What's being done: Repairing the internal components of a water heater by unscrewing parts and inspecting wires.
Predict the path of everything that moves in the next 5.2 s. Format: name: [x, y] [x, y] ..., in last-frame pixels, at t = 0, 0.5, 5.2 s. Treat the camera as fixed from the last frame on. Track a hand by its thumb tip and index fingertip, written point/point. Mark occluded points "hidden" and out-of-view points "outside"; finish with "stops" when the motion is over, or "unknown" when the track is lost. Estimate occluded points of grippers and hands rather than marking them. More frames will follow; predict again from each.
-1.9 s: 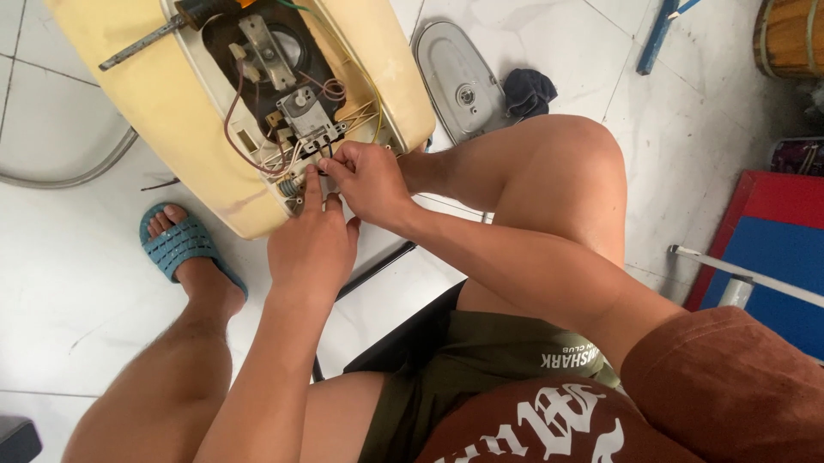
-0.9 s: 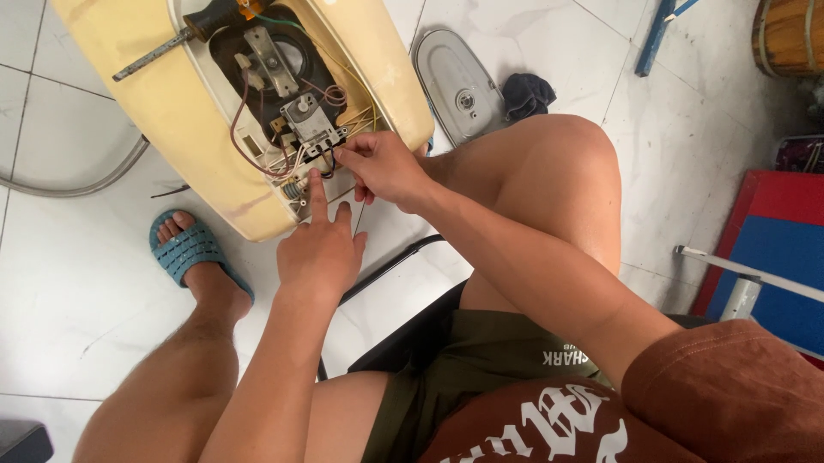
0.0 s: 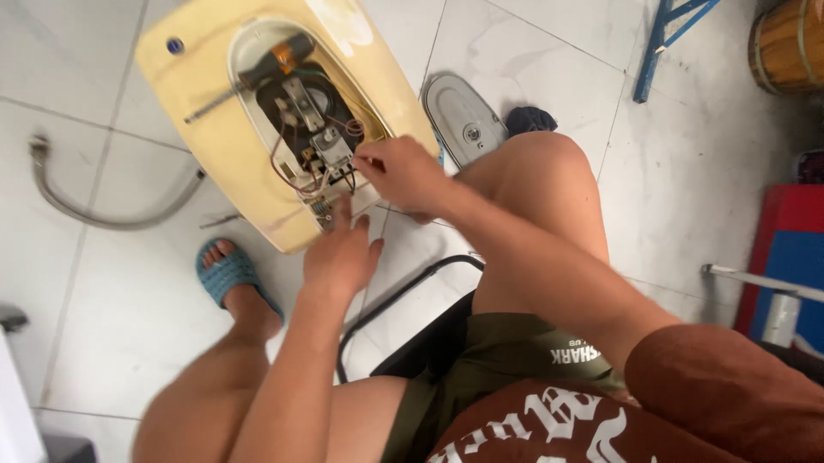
black and orange screwdriver handle: [276, 62] [260, 54] hidden
left hand: [382, 245]/[364, 222] [373, 260]/[390, 244] unknown
right hand: [358, 162]/[352, 161] [312, 43]/[282, 49] [485, 172]/[480, 170]

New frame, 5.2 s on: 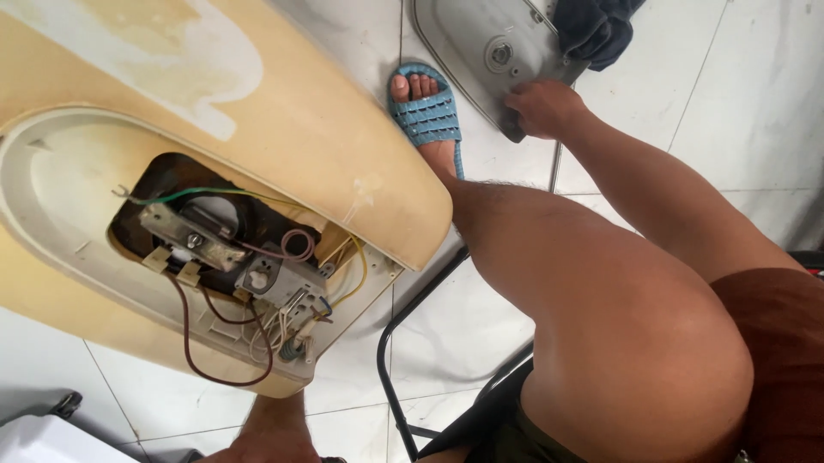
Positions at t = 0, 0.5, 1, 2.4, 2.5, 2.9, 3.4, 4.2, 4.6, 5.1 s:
black and orange screwdriver handle: hidden outside outside outside [96, 451] [137, 332] [167, 320] [178, 320] stops
metal screwdriver shaft: hidden outside outside outside outside outside outside [18, 161] [13, 168] [22, 159]
right hand: [522, 113]/[514, 107] [516, 72]/[527, 68] outside outside outside unknown

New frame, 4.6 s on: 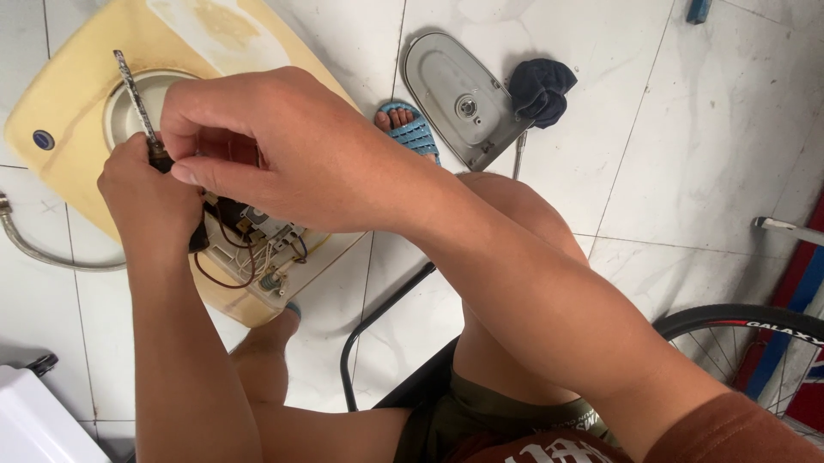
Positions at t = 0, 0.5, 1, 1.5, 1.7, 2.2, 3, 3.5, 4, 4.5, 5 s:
black and orange screwdriver handle: [198, 229] [197, 230] [199, 229] [197, 233] [197, 233] [195, 235] [194, 301] [194, 367] [176, 365] stops
metal screwdriver shaft: [135, 95] [138, 94] [136, 94] [140, 93] [140, 93] [141, 93] [71, 208] outside outside outside outside
left hand: [177, 171]/[152, 180] [187, 161]/[182, 169] [187, 155]/[188, 157] [184, 152]/[183, 157] [182, 154]/[183, 157] [180, 152]/[183, 154] [167, 151]/[172, 145] [132, 301]/[132, 290] [86, 304]/[115, 272] [94, 309]/[116, 298] [108, 307]/[126, 306]
right hand: [190, 164]/[206, 173] [189, 170]/[201, 182] [190, 173]/[199, 181] [197, 174]/[206, 185] [199, 175]/[206, 185] [197, 178]/[204, 188] [200, 175]/[204, 185] [146, 271]/[122, 260] [85, 324]/[39, 333] [75, 349]/[20, 359] [83, 345]/[41, 353]

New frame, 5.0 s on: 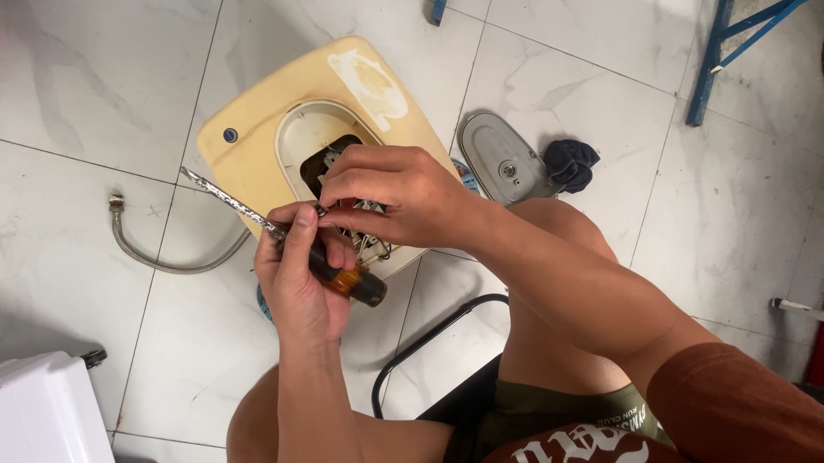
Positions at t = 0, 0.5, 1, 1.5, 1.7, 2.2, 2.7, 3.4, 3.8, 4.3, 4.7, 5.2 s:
black and orange screwdriver handle: [333, 274] [334, 275] [338, 274] [338, 275] [339, 272] [337, 270] [306, 264] [377, 284] [372, 281] [369, 279] [371, 279] [359, 238]
metal screwdriver shaft: [227, 199] [227, 200] [230, 195] [235, 191] [238, 190] [228, 195] [185, 199] [414, 92] [396, 65] [375, 89] [343, 119] [358, 116]
left hand: [307, 215]/[313, 221] [307, 216]/[309, 226] [312, 218]/[309, 229] [318, 220]/[316, 227] [314, 219]/[318, 214] [315, 215]/[318, 219] [283, 205]/[281, 215] [409, 249]/[406, 260] [394, 229]/[393, 239] [383, 218]/[385, 222] [384, 224]/[388, 232] [384, 218]/[377, 225]
right hand: [319, 215]/[309, 206] [319, 220]/[312, 216] [324, 217]/[319, 218] [326, 222]/[324, 215] [328, 221]/[324, 215] [320, 220]/[346, 212] [329, 215]/[331, 231] [441, 48]/[417, 57] [407, 73]/[380, 67] [347, 178]/[348, 161] [340, 208]/[316, 158] [361, 124]/[354, 63]

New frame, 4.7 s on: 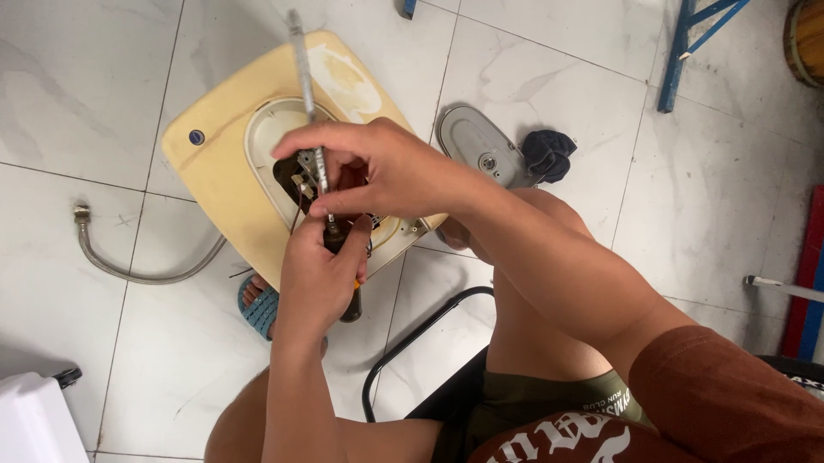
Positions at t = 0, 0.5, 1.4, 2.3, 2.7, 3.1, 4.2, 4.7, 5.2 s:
black and orange screwdriver handle: [350, 279] [337, 238] [330, 240] [343, 280] [341, 288] [343, 291] [257, 271] [256, 272] [286, 286]
metal screwdriver shaft: [312, 116] [326, 112] [330, 114] [327, 118] [327, 126] [320, 185] [115, 194] [116, 218] [156, 270]
left hand: [362, 222]/[366, 231] [362, 217]/[354, 224] [356, 218]/[346, 233] [372, 231]/[367, 245] [373, 239]/[368, 248] [370, 238]/[369, 251] [228, 195]/[232, 200] [203, 203]/[208, 209] [19, 249]/[13, 253]
right hand: [314, 208]/[285, 157] [328, 119]/[318, 56] [331, 121]/[321, 145] [322, 119]/[330, 144] [319, 127]/[324, 157] [316, 192]/[332, 205] [302, 273]/[293, 266] [291, 304]/[290, 295] [325, 314]/[324, 302]

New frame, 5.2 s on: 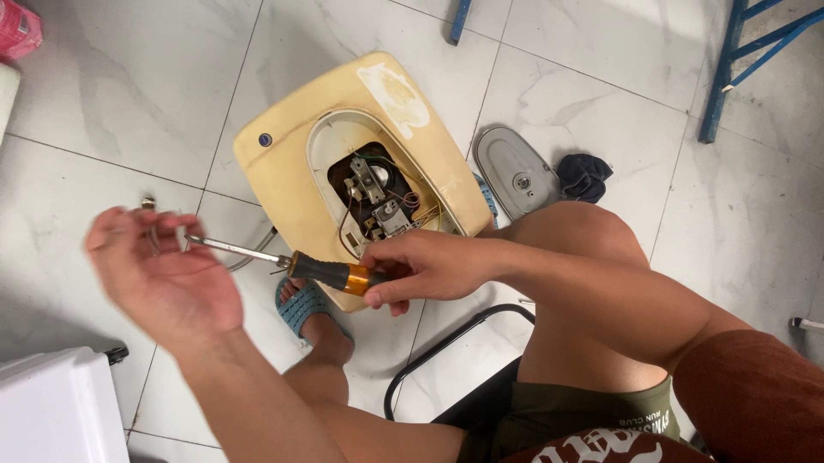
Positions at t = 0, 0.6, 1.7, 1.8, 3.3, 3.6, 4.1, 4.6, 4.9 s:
black and orange screwdriver handle: [337, 274] [433, 81] [451, 72] [436, 94] [455, 55] [454, 56] [452, 54] [447, 59] [454, 58]
metal screwdriver shaft: [232, 248] outside [411, 14] [366, 40] [393, 144] [390, 140] [390, 136] stops
small metal screw: hidden hidden hidden hidden [346, 202] [342, 197] [345, 187] [344, 182] [353, 171]
left hand: [132, 218]/[125, 221] [295, 158]/[296, 152] [333, 177]/[327, 166] [328, 192]/[324, 179] [344, 208]/[339, 195] [341, 203]/[336, 190] [343, 194]/[335, 183] [342, 189]/[338, 175] [300, 177]/[323, 166]
right hand: [371, 302]/[368, 292] [451, 123]/[435, 93] [437, 93]/[452, 98] [427, 112]/[434, 111] [491, 7]/[464, 30] [492, 10]/[465, 30] [484, 16]/[458, 29] [471, 16]/[456, 44] [488, 13]/[473, 37]

